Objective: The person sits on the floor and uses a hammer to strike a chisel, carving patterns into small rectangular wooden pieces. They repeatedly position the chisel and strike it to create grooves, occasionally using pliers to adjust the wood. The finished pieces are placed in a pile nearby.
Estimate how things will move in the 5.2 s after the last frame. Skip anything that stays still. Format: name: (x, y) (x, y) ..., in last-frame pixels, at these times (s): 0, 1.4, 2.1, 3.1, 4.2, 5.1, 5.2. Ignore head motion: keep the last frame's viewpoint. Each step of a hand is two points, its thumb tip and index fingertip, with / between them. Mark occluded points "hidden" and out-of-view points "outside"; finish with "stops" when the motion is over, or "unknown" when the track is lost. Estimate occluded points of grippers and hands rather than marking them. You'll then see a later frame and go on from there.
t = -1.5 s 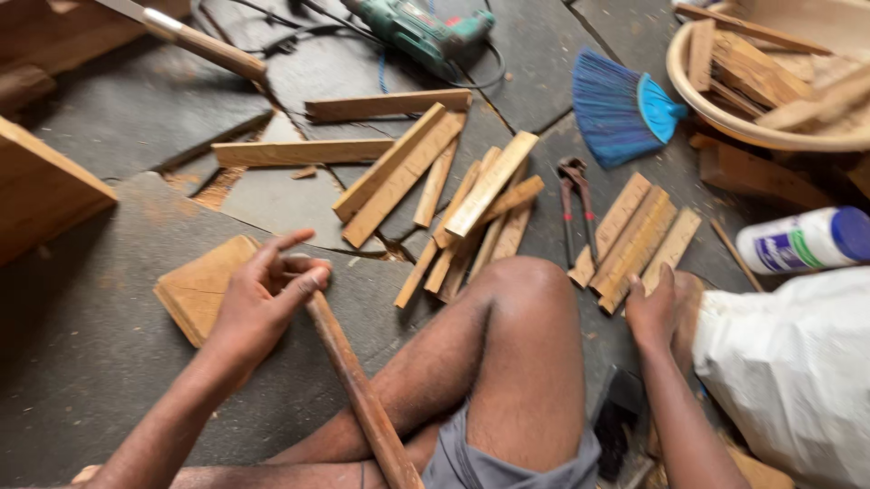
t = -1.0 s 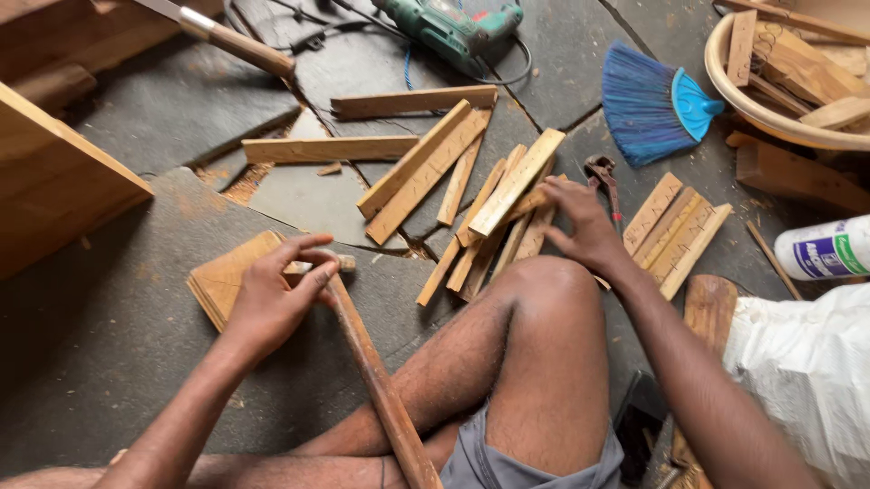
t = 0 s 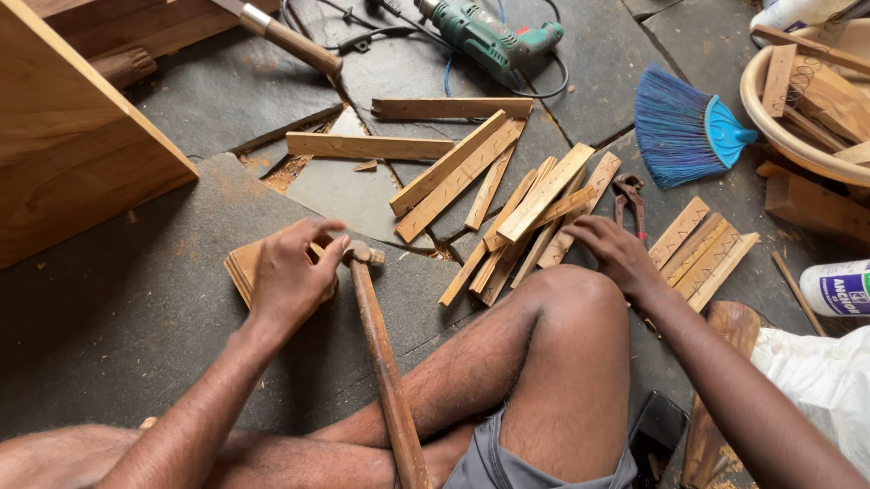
claw hammer with wooden handle: (383, 364) (383, 364) (383, 364) (419, 295) (436, 262) (433, 275) (419, 263)
wooden strip with protruding nails: (580, 208) (307, 192) (246, 270) (260, 273) (258, 274) (259, 273) (262, 266)
left hand: (346, 246)/(340, 224) (283, 244)/(158, 136) (222, 315)/(202, 282) (216, 319)/(216, 306) (214, 317)/(224, 317) stops
right hand: (567, 261)/(570, 224) (466, 242)/(482, 157) (330, 244)/(319, 192) (385, 305)/(382, 275) (378, 265)/(391, 256) (395, 285)/(389, 253) (392, 273)/(387, 242)

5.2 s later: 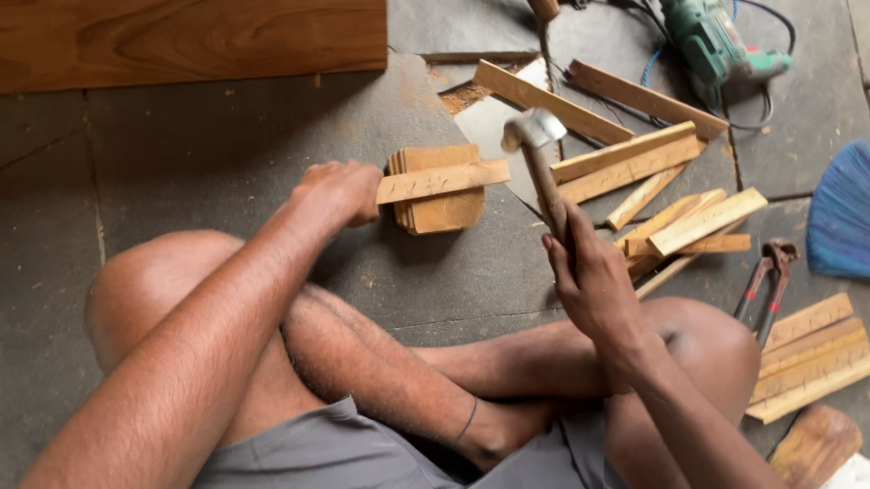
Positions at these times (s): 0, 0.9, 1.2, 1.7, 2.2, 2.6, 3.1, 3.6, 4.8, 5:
claw hammer with wooden handle: (567, 242) (590, 275) (582, 268) (544, 281) (541, 271) (543, 255) (527, 261) (516, 265) (517, 260) (529, 258)
wooden strip with protruding nails: (435, 181) (463, 176) (465, 182) (462, 179) (459, 167) (462, 160) (455, 160) stops
left hand: (360, 206)/(363, 208) (409, 217)/(411, 180) (408, 221)/(425, 173) (408, 199)/(422, 167) (413, 195)/(414, 161) (410, 195)/(413, 157) (413, 195)/(413, 162) (417, 193)/(419, 159) (415, 188)/(415, 157) (410, 180)/(409, 163)
right hand: (550, 240)/(558, 209) (576, 262)/(608, 224) (560, 274)/(589, 229) (524, 286)/(555, 235) (522, 271)/(554, 220) (523, 265)/(558, 215) (511, 265)/(545, 211) (499, 259)/(523, 209) (502, 259)/(535, 207) (516, 263)/(547, 213)

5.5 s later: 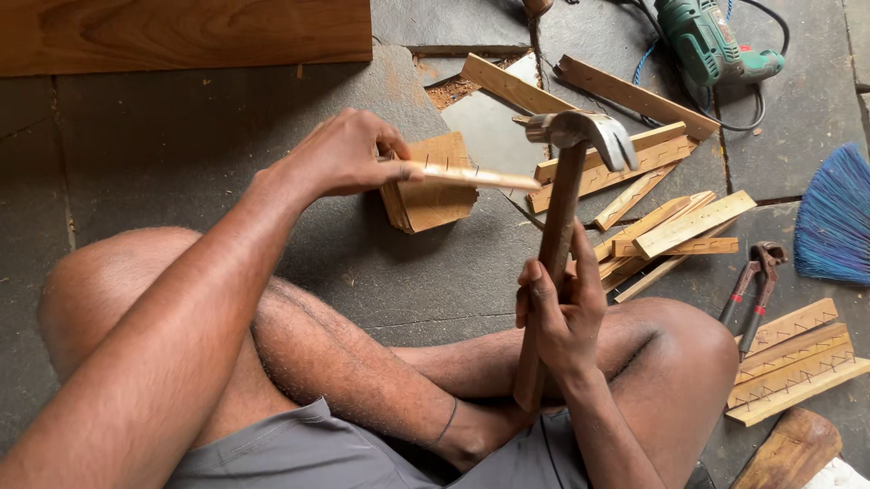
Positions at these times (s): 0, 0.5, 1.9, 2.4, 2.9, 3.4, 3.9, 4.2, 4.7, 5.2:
claw hammer with wooden handle: (552, 258) (632, 163) (519, 185) (576, 210) (575, 210) (570, 213) (602, 205) (589, 279) (501, 321) (501, 321)
wooden strip with protruding nails: (459, 175) (461, 154) (438, 145) (437, 141) (437, 140) (436, 143) (433, 142) (437, 101) (450, 112) (412, 146)
left hand: (416, 186)/(402, 161) (414, 186)/(410, 138) (431, 130)/(362, 48) (430, 112)/(375, 41) (423, 115)/(368, 41) (425, 116)/(378, 40) (431, 113)/(379, 28) (450, 85)/outside (478, 101)/(457, 90) (447, 46)/(429, 78)
right hand: (533, 268)/(573, 217) (602, 193)/(603, 170) (493, 192)/(496, 178) (562, 232)/(570, 218) (553, 224)/(566, 208) (558, 221)/(574, 214) (586, 224)/(602, 215) (565, 273)/(560, 262) (665, 274)/(674, 262) (742, 292)/(749, 302)

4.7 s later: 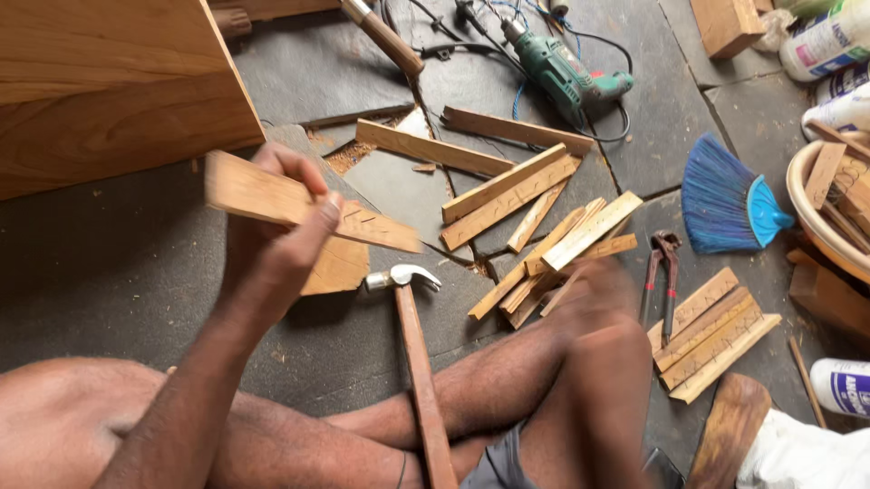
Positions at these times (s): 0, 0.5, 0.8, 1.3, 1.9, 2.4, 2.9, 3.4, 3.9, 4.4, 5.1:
wooden strip with protruding nails: (315, 208) (292, 244) (320, 272) (356, 311) (374, 313) (379, 305) (376, 297) (378, 298) (382, 297) (378, 274) (327, 221)
pincer pliers with red grips: (661, 278) (672, 275) (662, 243) (407, 407) (404, 402) (416, 403) (407, 410) (410, 415) (418, 408) (451, 381) (656, 268)
left hand: (340, 193)/(317, 187) (298, 150)/(294, 177) (325, 157)/(350, 200) (421, 223)/(409, 256) (444, 230)/(433, 263) (436, 216)/(432, 253) (428, 210)/(434, 244) (430, 205)/(437, 243) (425, 202)/(438, 242) (397, 187)/(422, 208) (275, 199)/(267, 202)
right hand: (575, 290)/(581, 277) (660, 279)/(668, 286) (640, 271)/(627, 256) (449, 432)/(400, 389) (452, 415)/(407, 364) (475, 422)/(427, 361) (454, 442)/(430, 378) (469, 439)/(426, 372) (477, 427)/(441, 360) (499, 416)/(466, 349) (646, 270)/(672, 262)

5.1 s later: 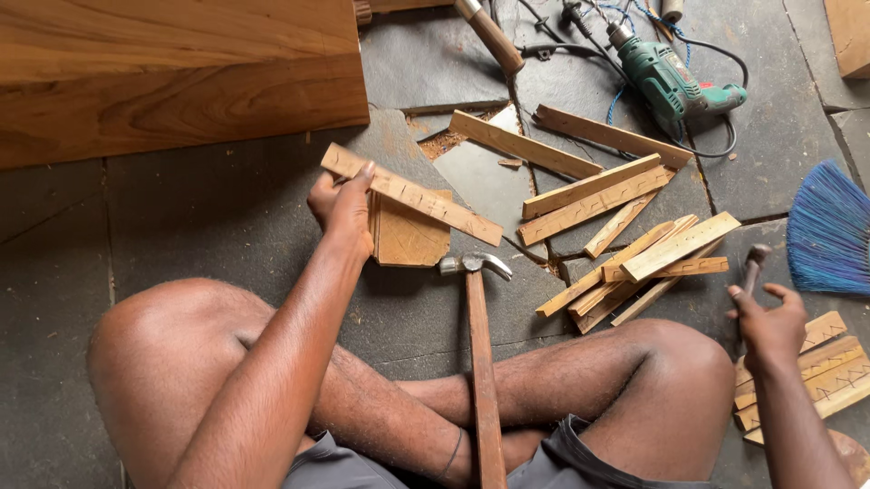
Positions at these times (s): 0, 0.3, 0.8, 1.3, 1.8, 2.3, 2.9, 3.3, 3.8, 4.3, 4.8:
claw hammer with wooden handle: (483, 367) (483, 367) (551, 364) (559, 235) (544, 214) (537, 220) (525, 213) (527, 214) (521, 224) (529, 231) (550, 276)
wooden strip with protruding nails: (412, 194) (417, 192) (422, 197) (414, 182) (409, 182) (413, 180) (409, 179) (410, 178) (413, 178) (417, 186) (436, 196)
pincer pliers with red grips: (749, 288) (715, 263) stops
left hand: (369, 167)/(361, 169) (368, 170)/(358, 177) (367, 177)/(356, 180) (364, 154)/(358, 160) (358, 152)/(347, 158) (365, 145)/(327, 150) (360, 147)/(350, 149) (362, 144)/(350, 147) (363, 145)/(353, 147) (372, 149)/(361, 147) (360, 187)/(365, 137)
right hand: (733, 291)/(765, 287) (567, 326)/(593, 302) (532, 338)/(523, 315) (541, 234)/(537, 204) (525, 232)/(519, 207) (537, 234)/(530, 211) (537, 232)/(530, 203) (534, 232)/(536, 214) (532, 240)/(541, 223) (537, 239)/(543, 229) (540, 270)/(544, 247)

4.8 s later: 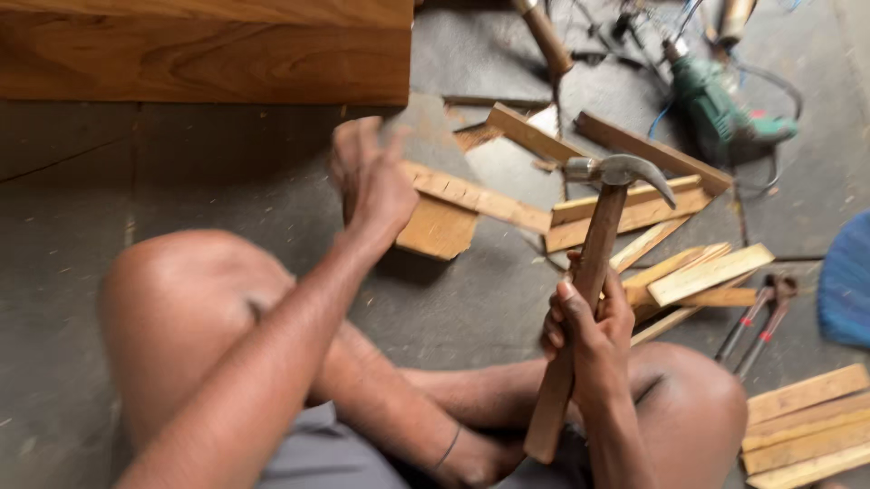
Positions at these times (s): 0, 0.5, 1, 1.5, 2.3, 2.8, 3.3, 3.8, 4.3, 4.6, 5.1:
claw hammer with wooden handle: (582, 299) (572, 302) (575, 291) (543, 303) (533, 299) (541, 282) (551, 289) (547, 297) (574, 302) (554, 294) (537, 301)
wooden strip with protruding nails: (465, 194) (485, 224) (496, 208) (496, 213) (497, 214) (496, 208) (501, 209) (501, 213) (511, 213) (519, 212) (521, 216)
left hand: (390, 175)/(403, 126) (424, 220)/(441, 187) (435, 202)/(451, 182) (429, 191)/(453, 182) (441, 191)/(441, 197) (444, 193)/(446, 193) (445, 191)/(455, 189) (444, 195)/(460, 184) (461, 213)/(474, 191) stops
right hand: (562, 285)/(569, 262) (554, 311)/(568, 290) (553, 290)/(561, 267) (525, 298)/(545, 257) (518, 297)/(524, 275) (528, 287)/(539, 270) (534, 290)/(542, 259) (530, 294)/(538, 259) (554, 290)/(565, 273) (534, 302)/(553, 264) (522, 296)/(545, 249)

